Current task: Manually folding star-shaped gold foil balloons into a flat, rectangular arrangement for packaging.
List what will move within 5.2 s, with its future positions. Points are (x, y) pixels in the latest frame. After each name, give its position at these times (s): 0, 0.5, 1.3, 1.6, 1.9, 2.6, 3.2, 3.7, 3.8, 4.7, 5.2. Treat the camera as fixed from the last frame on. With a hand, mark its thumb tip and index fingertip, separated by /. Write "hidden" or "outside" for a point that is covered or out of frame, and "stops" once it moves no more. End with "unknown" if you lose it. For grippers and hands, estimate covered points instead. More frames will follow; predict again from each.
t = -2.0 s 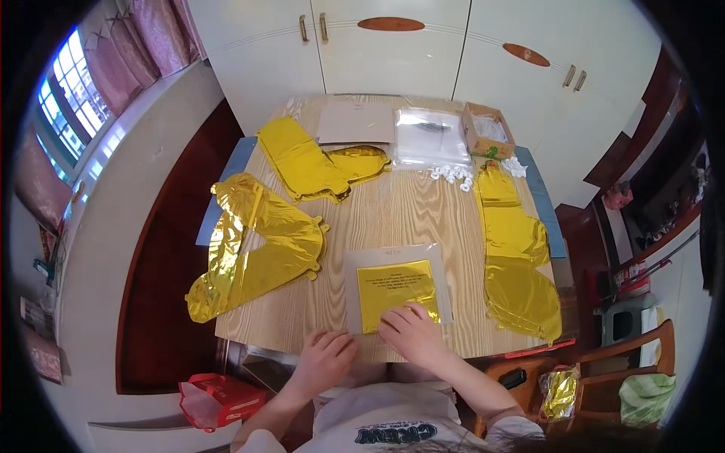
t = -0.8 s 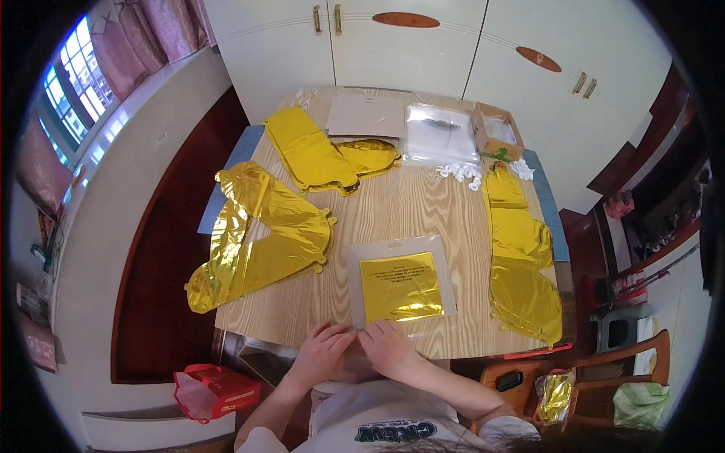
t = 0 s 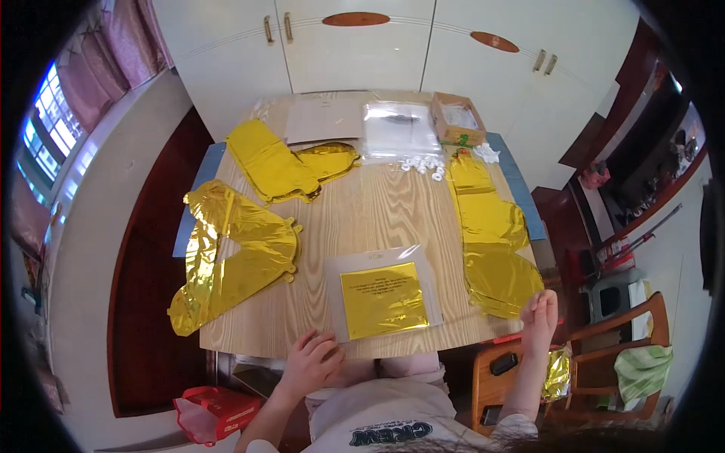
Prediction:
clear packet with card and folded gold balloon: (382, 297) (381, 301) (382, 309) (383, 309) (383, 309) (382, 308) (380, 306) (382, 306) (381, 313) (388, 305) (439, 362)
left hand: (338, 363)/(340, 353) (337, 360)/(341, 348) (336, 352)/(334, 352) (334, 345)/(332, 348) (338, 343)/(334, 346) (330, 343)/(326, 339) (382, 368)/(375, 336) (341, 345)/(324, 315) (340, 336)/(318, 306) (339, 314)/(338, 304) (395, 371)/(402, 359)
right hand: (540, 297)/(540, 301) (437, 358)/(436, 330) (436, 344)/(442, 343) (434, 338)/(440, 341) (433, 336)/(438, 339) (437, 328)/(448, 331) (417, 361)/(409, 339) (430, 357)/(420, 338) (432, 363)/(420, 346) (427, 326)/(452, 285) (482, 359)/(487, 350)

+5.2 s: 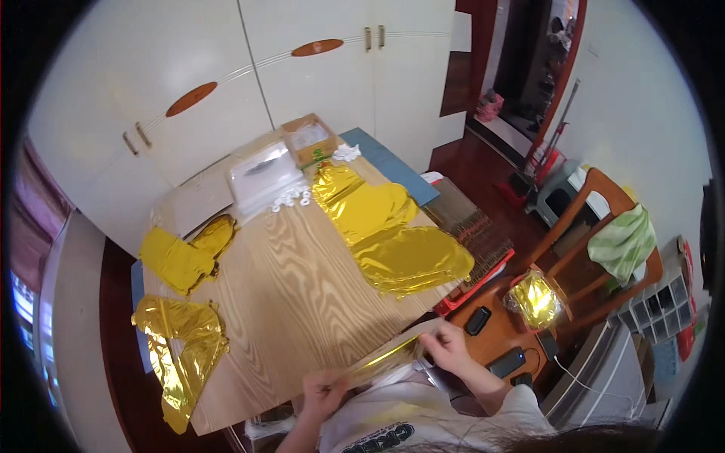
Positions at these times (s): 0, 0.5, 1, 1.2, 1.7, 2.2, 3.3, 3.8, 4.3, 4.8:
clear packet with card and folded gold balloon: (379, 359) (461, 308) hidden hidden hidden hidden hidden hidden hidden hidden
gold foil letter A balloon: (181, 351) (181, 351) (181, 351) (181, 351) (181, 351) (181, 351) (178, 348) (159, 352) (133, 363) (113, 397)
left hand: (346, 385)/(345, 372) (430, 385)/(439, 367) (387, 378)/(387, 367) (379, 380)/(378, 369) (380, 378)/(379, 369) (401, 381)/(400, 372) (284, 450)/outside (193, 359)/(175, 353) (91, 379)/(92, 385) (90, 372)/(84, 368)
right hand: (420, 337)/(420, 326) (481, 311)/(481, 303) (465, 272)/(467, 273) (452, 269)/(455, 269) (439, 276)/(443, 274) (395, 362)/(398, 371) (225, 343)/(225, 335) (185, 338)/(185, 327) (214, 351)/(202, 329) (212, 353)/(202, 325)

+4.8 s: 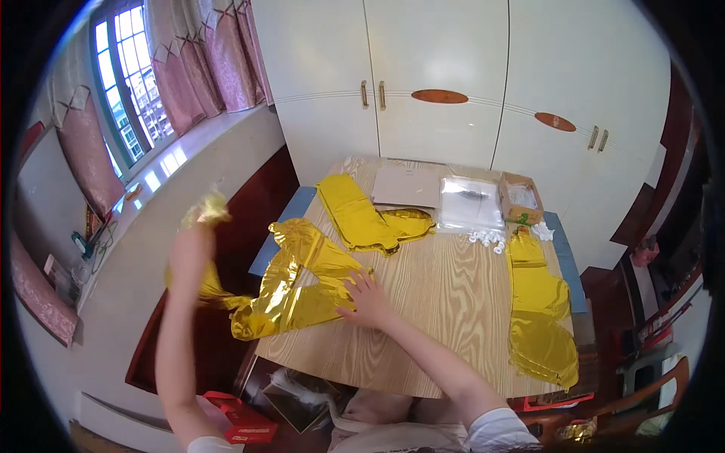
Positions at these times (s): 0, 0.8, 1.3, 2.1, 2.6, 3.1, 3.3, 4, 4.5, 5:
gold foil letter A balloon: (204, 263) (416, 342) (562, 377) (447, 328) (450, 326) (436, 322) (440, 315) (463, 320) (475, 322) (475, 322)
left hand: (204, 229)/(200, 221) (385, 331)/(380, 273) (368, 355)/(368, 348) (375, 311)/(368, 309) (384, 330)/(379, 313) (375, 332)/(372, 318) (377, 332)/(374, 319) (399, 344)/(401, 317) (460, 349)/(469, 318) (500, 334)/(506, 313)
right hand: (337, 307)/(346, 280) (450, 302)/(435, 297) (597, 309)/(589, 289) (461, 279)/(463, 262) (434, 266)/(427, 263) (427, 258)/(427, 257) (437, 249)/(438, 249) (516, 332)/(523, 306) (521, 340)/(524, 327) (528, 334)/(528, 334)

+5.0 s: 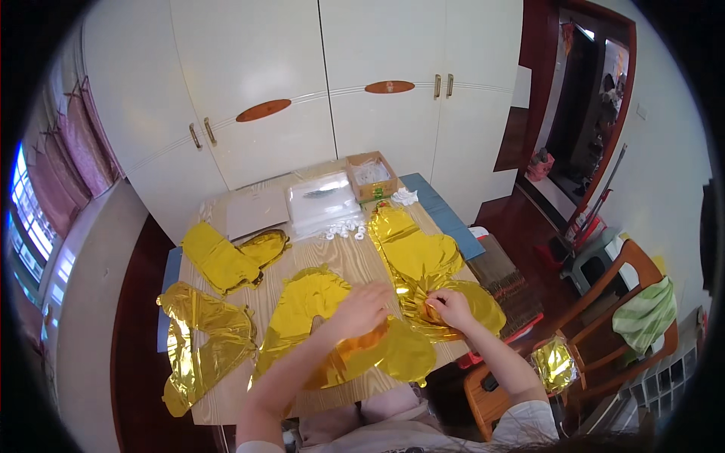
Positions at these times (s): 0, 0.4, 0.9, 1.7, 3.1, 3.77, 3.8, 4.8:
long gold foil balloon with orange valve sticker: (431, 272) (447, 263) (460, 175) (364, 347) (337, 346) (339, 342) (339, 342) (331, 340)
left hand: (393, 316)/(393, 293) (420, 334)/(428, 311) (418, 311)/(419, 289) (350, 327)/(345, 290) (308, 290)/(306, 286) (311, 296)/(305, 289) (311, 298)/(305, 290) (322, 318)/(314, 299)
right hand: (428, 301)/(429, 300) (462, 246)/(457, 248) (469, 190)/(466, 184) (338, 398)/(333, 391) (342, 300)/(341, 281) (358, 328)/(346, 309) stops

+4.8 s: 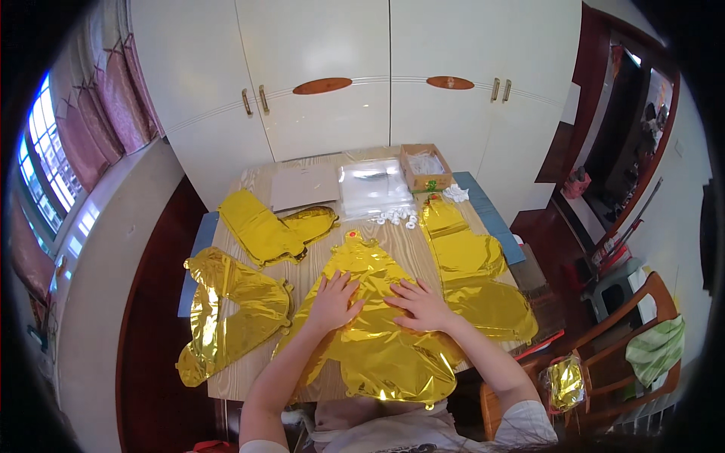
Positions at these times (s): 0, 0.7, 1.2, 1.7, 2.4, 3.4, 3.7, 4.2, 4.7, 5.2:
left hand: (361, 303)/(355, 282) (367, 310)/(360, 281) (371, 319)/(365, 288) (371, 320)/(367, 288) (364, 316)/(366, 291) (370, 320)/(370, 294) (368, 317)/(368, 290) (368, 317)/(368, 290) (274, 255)/(274, 249) (273, 260)/(274, 256)
right hand: (396, 321)/(387, 297) (405, 309)/(408, 286) (424, 376)/(432, 352) (437, 357)/(443, 340) (389, 286)/(386, 268) (378, 279)/(375, 260) (378, 280)/(375, 259) (377, 281)/(375, 260) (319, 268)/(316, 252) (292, 256)/(295, 256)

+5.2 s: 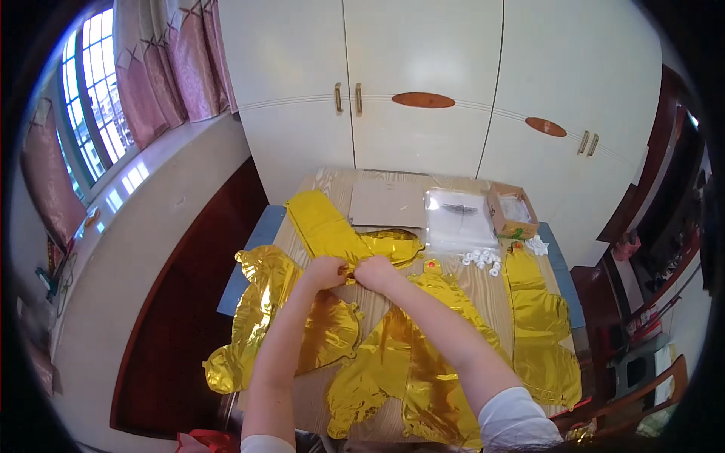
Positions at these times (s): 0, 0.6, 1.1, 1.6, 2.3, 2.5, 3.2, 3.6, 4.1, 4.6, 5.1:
gold foil letter L balloon: (340, 241) (340, 240) (341, 238) (338, 238) (340, 239) (342, 239) (341, 238) (340, 239) (343, 238) (352, 227) (357, 226)
left hand: (343, 276)/(344, 271) (343, 262)/(343, 263) (340, 256)/(340, 256) (338, 255)/(337, 257) (339, 254)/(336, 255) (340, 254)/(337, 254) (344, 262)/(336, 259) (338, 267)/(337, 259) (341, 262)/(340, 260) (339, 225)/(337, 224) (343, 235)/(340, 234)
right hand: (364, 276)/(366, 276) (360, 264)/(364, 264) (353, 280)/(360, 270) (340, 275)/(347, 269) (356, 279)/(362, 278) (355, 278)/(359, 278) (353, 267)/(355, 269) (354, 267)/(356, 266) (378, 254)/(379, 252) (363, 283)/(362, 265) (357, 278)/(389, 236)

